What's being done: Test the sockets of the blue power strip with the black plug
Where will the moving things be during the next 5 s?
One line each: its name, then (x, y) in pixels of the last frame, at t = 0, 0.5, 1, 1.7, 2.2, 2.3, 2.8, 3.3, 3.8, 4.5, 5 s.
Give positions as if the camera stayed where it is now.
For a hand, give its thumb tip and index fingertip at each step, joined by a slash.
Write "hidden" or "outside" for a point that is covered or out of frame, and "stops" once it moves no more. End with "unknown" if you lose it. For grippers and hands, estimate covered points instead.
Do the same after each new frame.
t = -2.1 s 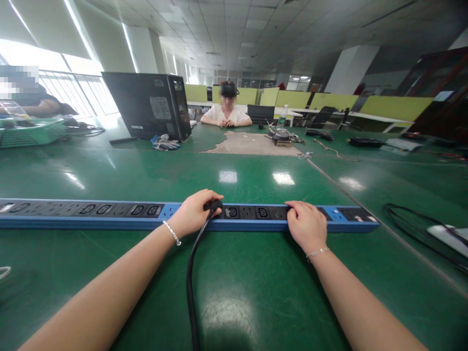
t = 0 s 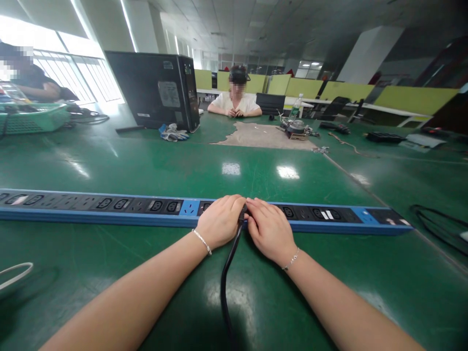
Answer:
black plug with cable: (244, 212) (243, 209) (178, 198) (185, 203) (187, 211) (186, 211) (187, 212) (154, 186) (129, 191) (129, 199) (133, 204)
left hand: (247, 215)/(247, 206) (247, 209)/(246, 197) (189, 199)/(189, 189) (194, 208)/(195, 195) (195, 213)/(197, 198) (195, 213)/(197, 198) (196, 213)/(197, 199) (163, 192)/(161, 180) (137, 192)/(139, 182) (138, 202)/(140, 189) (140, 208)/(145, 195)

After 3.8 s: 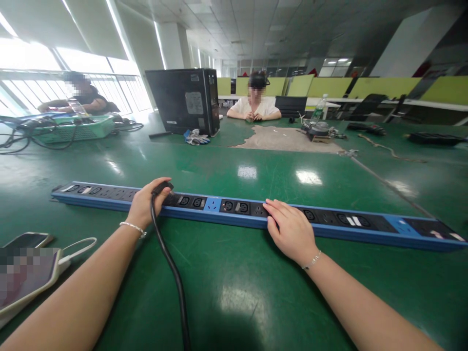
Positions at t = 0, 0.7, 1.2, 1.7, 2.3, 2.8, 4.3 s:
black plug with cable: (164, 187) (164, 194) (166, 198) (165, 200) (166, 200) (137, 186) (212, 205)
left hand: (170, 188)/(171, 180) (171, 197)/(172, 186) (172, 202)/(175, 191) (172, 203)/(175, 192) (173, 202)/(176, 192) (145, 188)/(143, 178) (216, 208)/(219, 197)
right hand: (270, 217)/(263, 206) (270, 217)/(263, 206) (270, 217)/(263, 206) (270, 217)/(264, 206) (257, 225)/(249, 209) stops

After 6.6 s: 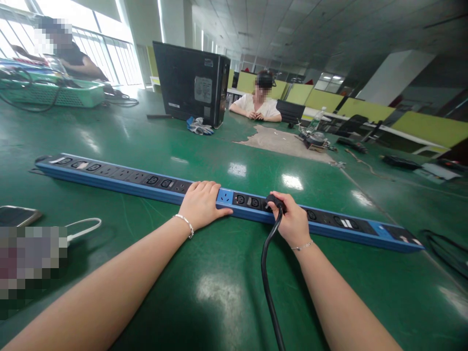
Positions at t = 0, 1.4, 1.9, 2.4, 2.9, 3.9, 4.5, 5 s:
black plug with cable: (274, 201) (271, 207) (278, 206) (274, 205) (273, 204) (289, 172) (283, 198) (323, 201)
left hand: (232, 211)/(221, 188) (232, 207)/(223, 188) (281, 204)/(269, 201) (278, 202)/(271, 203) (278, 203)/(272, 203) (295, 178)/(287, 172) (288, 203)/(286, 191) (276, 217)/(273, 198)
right hand: (270, 203)/(271, 194) (274, 211)/(267, 200) (282, 216)/(277, 199) (278, 218)/(272, 201) (277, 217)/(271, 200) (274, 220)/(271, 201) (275, 217)/(280, 192) (325, 203)/(318, 197)

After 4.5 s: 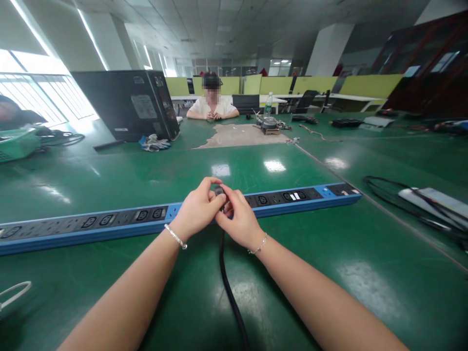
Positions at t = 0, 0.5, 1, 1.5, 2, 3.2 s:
black plug with cable: (220, 194) (266, 182) (280, 193) (278, 196) (276, 196) (280, 200)
left hand: (223, 197)/(223, 186) (225, 212)/(220, 195) (230, 218)/(221, 198) (230, 218)/(221, 198) (229, 217)/(221, 198) (279, 204)/(285, 193)
right hand: (215, 214)/(218, 188) (265, 185)/(263, 180) (283, 190)/(279, 190) (280, 196)/(281, 193) (278, 199)/(279, 193) (284, 195)/(276, 193)

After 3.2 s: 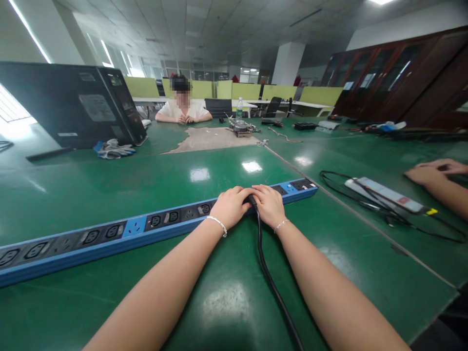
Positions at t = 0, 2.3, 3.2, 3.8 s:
black plug with cable: (251, 200) hidden (281, 185) (282, 187)
left hand: (249, 204)/(254, 192) (236, 217)/(223, 199) (234, 217)/(220, 203) (234, 217)/(219, 202)

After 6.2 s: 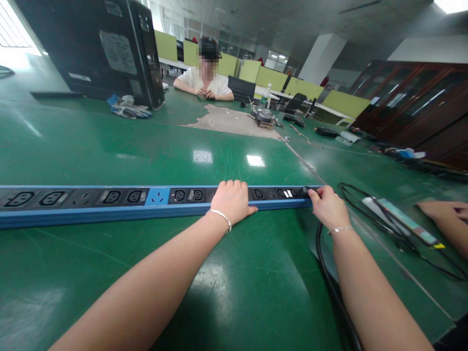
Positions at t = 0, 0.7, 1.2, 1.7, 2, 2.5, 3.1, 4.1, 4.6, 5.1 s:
black plug with cable: (309, 191) (347, 184) (334, 188) (319, 190) (319, 189) (317, 190) (315, 191) (317, 191) hidden hidden
right hand: (309, 192)/(314, 194) (350, 186)/(341, 191) (339, 188)/(330, 200) (323, 191)/(322, 202) (321, 188)/(323, 198) (318, 188)/(323, 199) (316, 190)/(320, 197) (312, 190)/(318, 197) unknown

